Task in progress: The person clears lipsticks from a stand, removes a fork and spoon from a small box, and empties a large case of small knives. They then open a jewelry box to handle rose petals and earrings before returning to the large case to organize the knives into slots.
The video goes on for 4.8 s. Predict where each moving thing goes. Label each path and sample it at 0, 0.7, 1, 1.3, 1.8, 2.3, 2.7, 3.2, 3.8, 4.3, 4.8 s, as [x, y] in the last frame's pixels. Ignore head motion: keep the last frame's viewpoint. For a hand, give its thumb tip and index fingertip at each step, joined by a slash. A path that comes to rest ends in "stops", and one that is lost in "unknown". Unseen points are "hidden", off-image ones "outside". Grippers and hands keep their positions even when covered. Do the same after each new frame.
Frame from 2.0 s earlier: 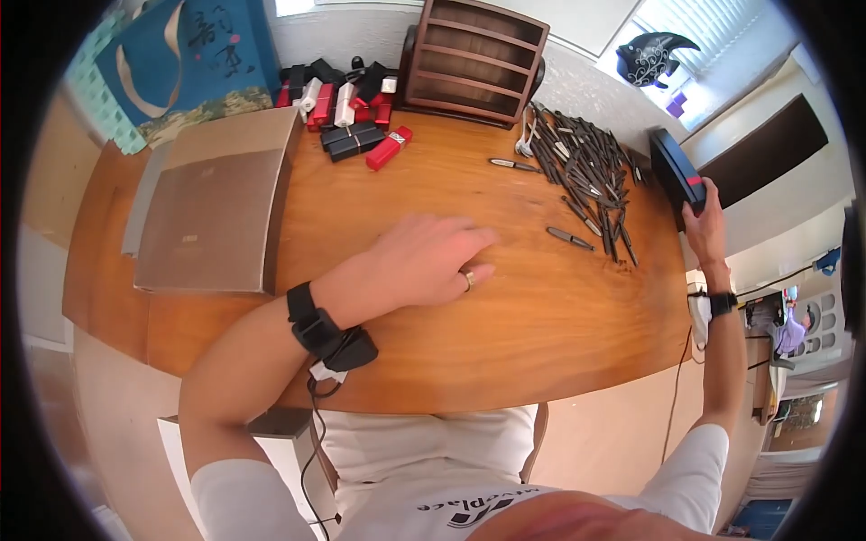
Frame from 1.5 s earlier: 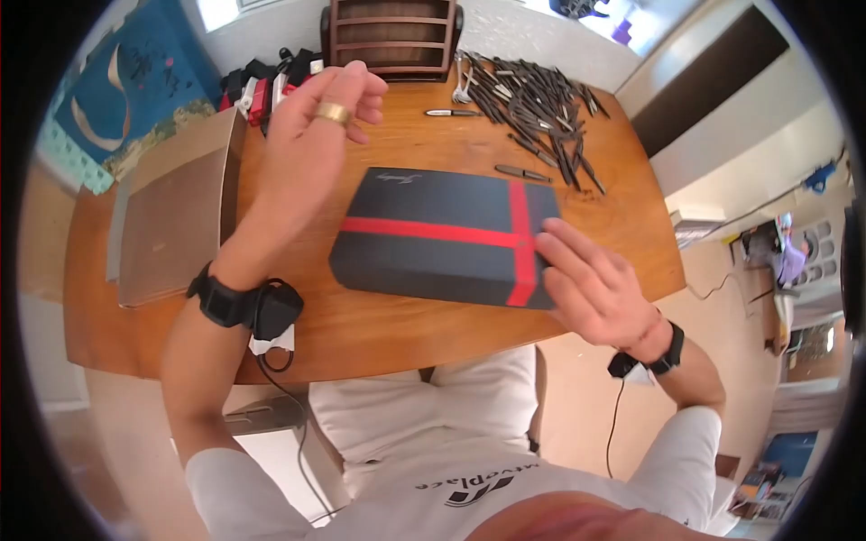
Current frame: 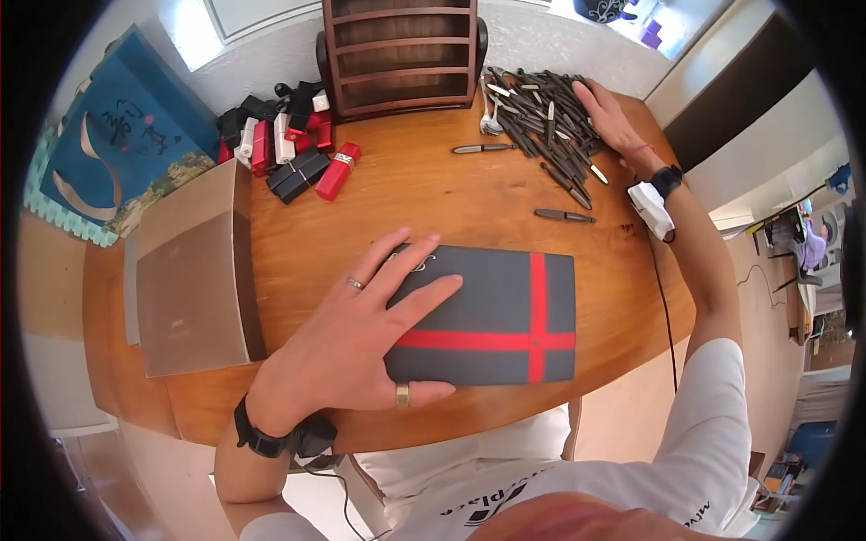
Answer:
black box lid with red ribbon: [480, 314] [478, 315] [478, 312] [468, 291] [449, 295] [452, 302] [453, 301] [572, 179] [472, 218] [465, 240] [441, 219]
black two-compartment box base: hidden hidden hidden hidden hidden hidden hidden [457, 305] [459, 341] stops
small clear plastic bag with white label: hidden hidden hidden hidden hidden hidden hidden [526, 293] [526, 293] [526, 293] [545, 356]
pile of small dark knives: [544, 122] [527, 148] [521, 123] [538, 124] stops
left hand: [440, 388]/[452, 284] [412, 378]/[444, 301] [407, 374]/[441, 296] [403, 351]/[418, 285] [400, 369]/[413, 306] [417, 388]/[413, 314] [404, 433]/[387, 278] [402, 380]/[421, 253] [423, 346]/[416, 268] [417, 346]/[414, 277] [380, 313]/[414, 286]
right hand: [580, 85]/[583, 86] [558, 238]/[568, 162] [536, 167]/[547, 100] [526, 184]/[534, 103] [526, 364]/[491, 257] [538, 347]/[522, 289] [550, 358]/[552, 293] [652, 215]/[625, 168] [576, 236]/[550, 193] [555, 200]/[549, 181] [554, 364]/[544, 313]

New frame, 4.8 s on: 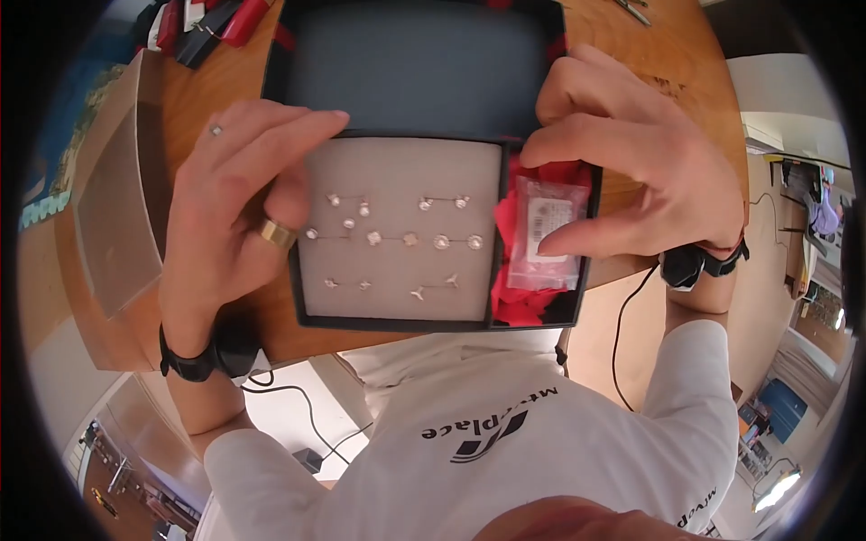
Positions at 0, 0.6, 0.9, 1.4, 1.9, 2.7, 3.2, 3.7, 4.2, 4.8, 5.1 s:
small clear plastic bag with white label: [547, 233] [525, 187] [569, 6] outside outside outside outside outside outside outside hidden
bunch of red rose petals: [539, 246] [539, 246] [539, 246] [539, 246] [539, 246] [500, 206] [495, 215] [527, 192] [553, 167] outside [474, 5]
left hand: [286, 171]/[331, 121] [253, 178]/[297, 107] [250, 175]/[297, 108] [260, 169]/[301, 111] [265, 165]/[302, 110] [279, 153]/[310, 107] [274, 160]/[308, 110] [272, 164]/[303, 109] stops
right hand: [560, 247]/[548, 162] [562, 170]/[560, 130] outside outside outside [537, 251]/[494, 138] [526, 210]/[509, 177] [558, 219]/[505, 144] [569, 194]/[534, 119] [514, 3]/outside [482, 24]/outside

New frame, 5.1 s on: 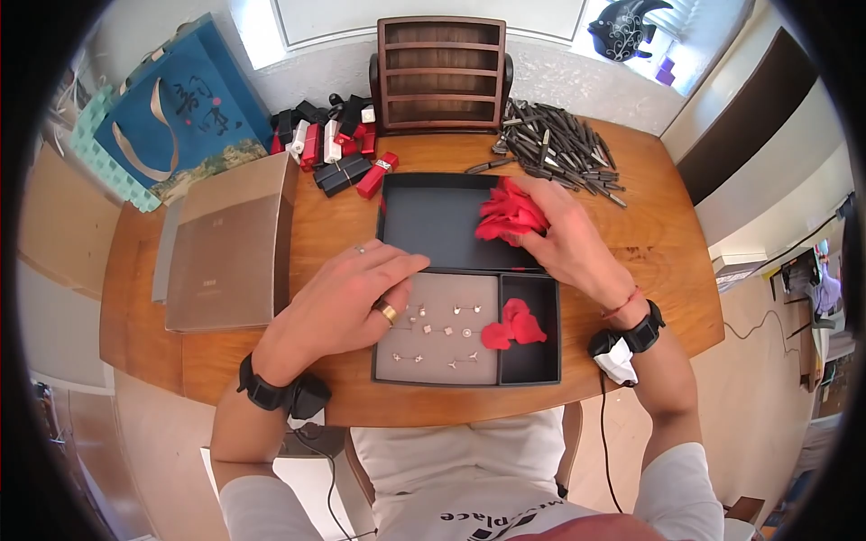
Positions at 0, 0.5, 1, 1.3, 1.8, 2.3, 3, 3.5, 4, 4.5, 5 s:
bunch of red rose petals: [511, 211] [496, 226] [505, 240] stops
left hand: [396, 287]/[422, 264] [397, 288]/[423, 265] [403, 285]/[424, 262] [403, 281]/[420, 260] [421, 285]/[426, 263] [480, 239]/[472, 229] [478, 201]/[473, 198] [481, 342]/[495, 299] [481, 342]/[490, 329] [495, 237]/[498, 219] [453, 326]/[473, 302]
right hand: [515, 229]/[512, 190] [508, 239]/[515, 187] [526, 219]/[528, 195] [544, 214]/[537, 212] [560, 223]/[563, 210] [547, 236]/[540, 219] [581, 236]/[572, 231] [525, 346]/[501, 309] [530, 333]/[527, 327] [560, 255]/[561, 242] [518, 330]/[525, 323]

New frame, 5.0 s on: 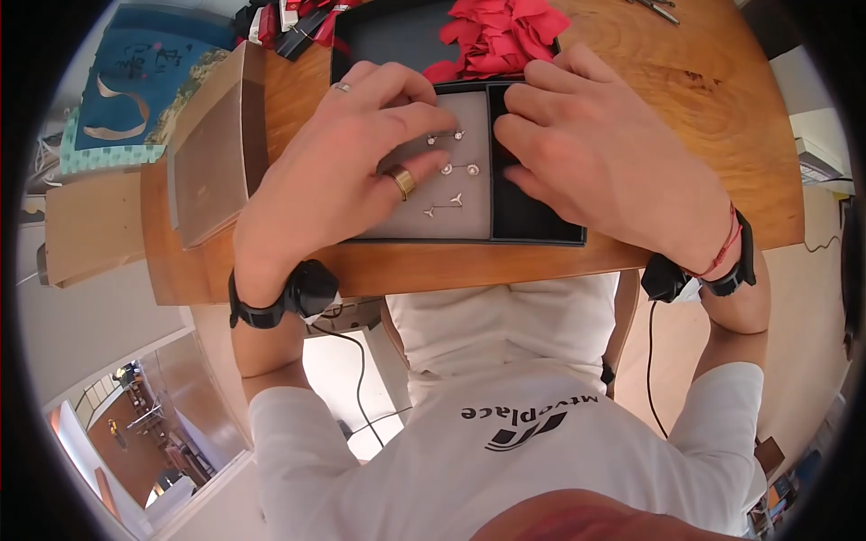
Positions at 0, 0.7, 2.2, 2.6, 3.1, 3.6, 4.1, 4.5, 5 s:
gray foam earring pad: [433, 169] [433, 169] [436, 155] [440, 155] [438, 169] [420, 174] [393, 145] [352, 42] outside
left hand: [427, 160]/[446, 122] [492, 309]/[465, 155] [404, 125]/[409, 102] [416, 107]/[409, 97] [409, 105]/[403, 113] [381, 100]/[378, 92] [347, 76]/[352, 89] outside/[307, 6] [357, 12]/outside
right hand: [526, 160]/[532, 148] [537, 18]/outside [555, 27]/[559, 23] [547, 16]/[550, 16] [548, 27]/[557, 24] [548, 33]/[555, 24] [569, 16]/[568, 5] [578, 34]/[586, 23] [580, 29]/[589, 14]

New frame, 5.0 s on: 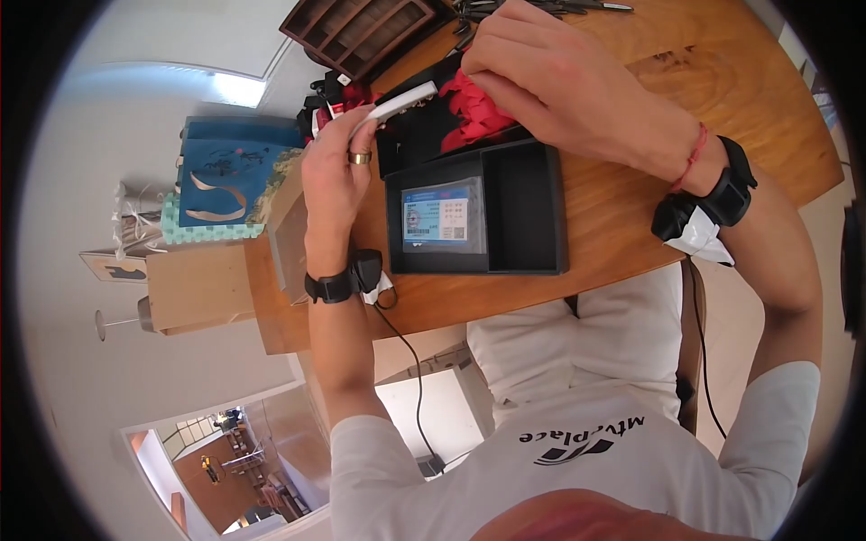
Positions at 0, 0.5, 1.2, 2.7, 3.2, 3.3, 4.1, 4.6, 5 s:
gray foam earring pad: [402, 100] [402, 89] [440, 102] [434, 83] [437, 94] [434, 94] [422, 88] [419, 94] [425, 105]
left hand: [369, 122]/[362, 108] [368, 125]/[365, 110] [383, 129]/[372, 128] [346, 142]/[354, 135] [340, 140]/[356, 144] [341, 141]/[356, 146] [329, 142]/[352, 146] [315, 146]/[342, 143] [311, 147]/[337, 142]
right hand: [490, 90]/[487, 76] [486, 89]/[481, 81] [480, 106]/[466, 95] [405, 54]/[411, 52] [406, 64]/[412, 58] [407, 65]/[411, 58] [392, 60]/[403, 50] [392, 68]/[405, 62] [389, 71]/[391, 55]

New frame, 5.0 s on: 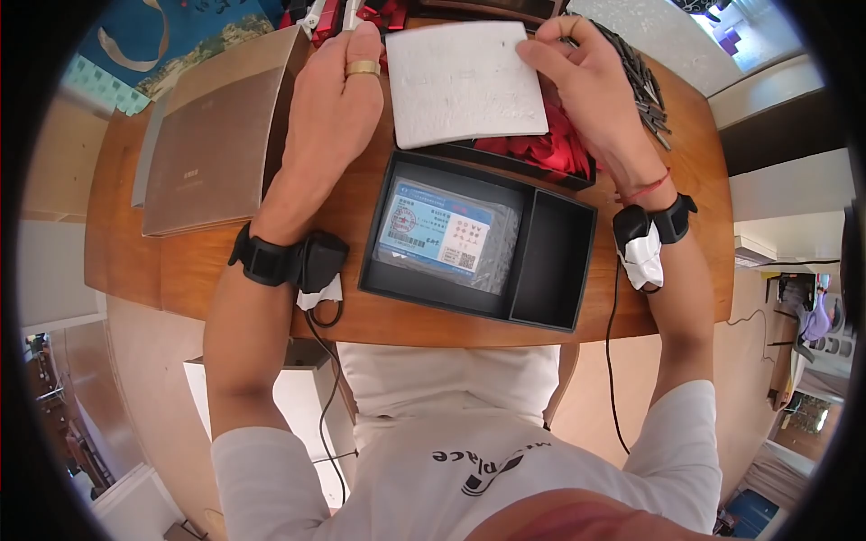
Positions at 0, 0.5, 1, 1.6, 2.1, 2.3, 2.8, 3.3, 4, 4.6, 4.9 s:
black box lid with red ribbon: [498, 146] [498, 146] [498, 146] [498, 146] [498, 146] [498, 146] [498, 146] [498, 146] [501, 124] [590, 267] [635, 270]
black two-compartment box base: [478, 239] [478, 239] [478, 239] [478, 239] [478, 239] [478, 239] [478, 239] [478, 239] [610, 273] [670, 233] [693, 214]
gray foam earring pad: [465, 84] [451, 38] [511, 43] [654, 101] [633, 97] [623, 93] [484, 92] stops
blue certificate card in plastic sleeve: [442, 233] [442, 233] [442, 233] [450, 245] [431, 70] [444, 135] stops
left hand: [369, 30]/[374, 49] [361, 8]/[399, 18] [424, 51]/[429, 61] [449, 271]/[446, 213] [429, 49]/[421, 63] [421, 38]/[411, 39] [454, 89]/[439, 56] [410, 62]/[395, 65] [395, 108]/[385, 107] [545, 207]/[544, 194] [610, 220]/[604, 216]
right hand: [522, 45]/[529, 33] [560, 54]/[544, 38] [570, 17]/[562, 3] [680, 127]/[684, 110] [682, 122]/[674, 110] [679, 120]/[660, 108] [615, 141]/[623, 136] [610, 107]/[612, 112] [682, 247]/[686, 273] [719, 260]/[709, 281] [722, 273]/[717, 265]

